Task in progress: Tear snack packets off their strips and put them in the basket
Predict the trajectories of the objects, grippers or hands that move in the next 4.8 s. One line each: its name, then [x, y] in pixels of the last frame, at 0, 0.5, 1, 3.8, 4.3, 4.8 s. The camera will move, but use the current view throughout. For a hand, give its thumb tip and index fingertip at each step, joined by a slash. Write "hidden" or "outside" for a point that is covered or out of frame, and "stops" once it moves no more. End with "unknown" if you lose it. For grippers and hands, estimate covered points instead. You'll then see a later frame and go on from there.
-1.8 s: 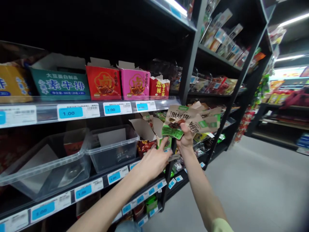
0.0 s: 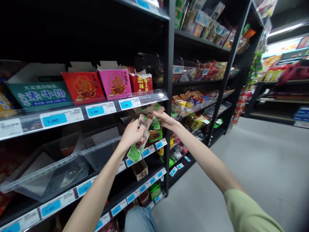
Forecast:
stack of beige and green snack packets: [155, 113] [152, 118] [153, 118] [150, 120] [150, 120] [152, 125]
small bunch of beige and green snack packets: [140, 139] [137, 134] [136, 135] [131, 118] [136, 121] [152, 113]
left hand: [144, 127]/[145, 124] [144, 121]/[144, 120] [145, 126]/[145, 124] [126, 109]/[129, 108] [133, 119]/[137, 119] [148, 119]/[147, 113]
right hand: [154, 113]/[150, 112] [151, 105]/[151, 106] [148, 109]/[148, 107] [157, 123]/[154, 120] [155, 118]/[153, 116] [155, 119]/[158, 110]

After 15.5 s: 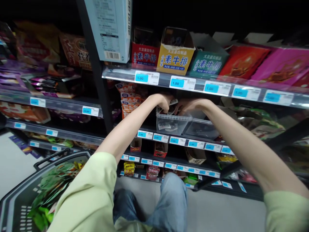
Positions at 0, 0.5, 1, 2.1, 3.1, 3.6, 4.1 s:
small handful of white and black egg packets: hidden [87, 216] [87, 216] [88, 215] [88, 216] [86, 195] [169, 124]

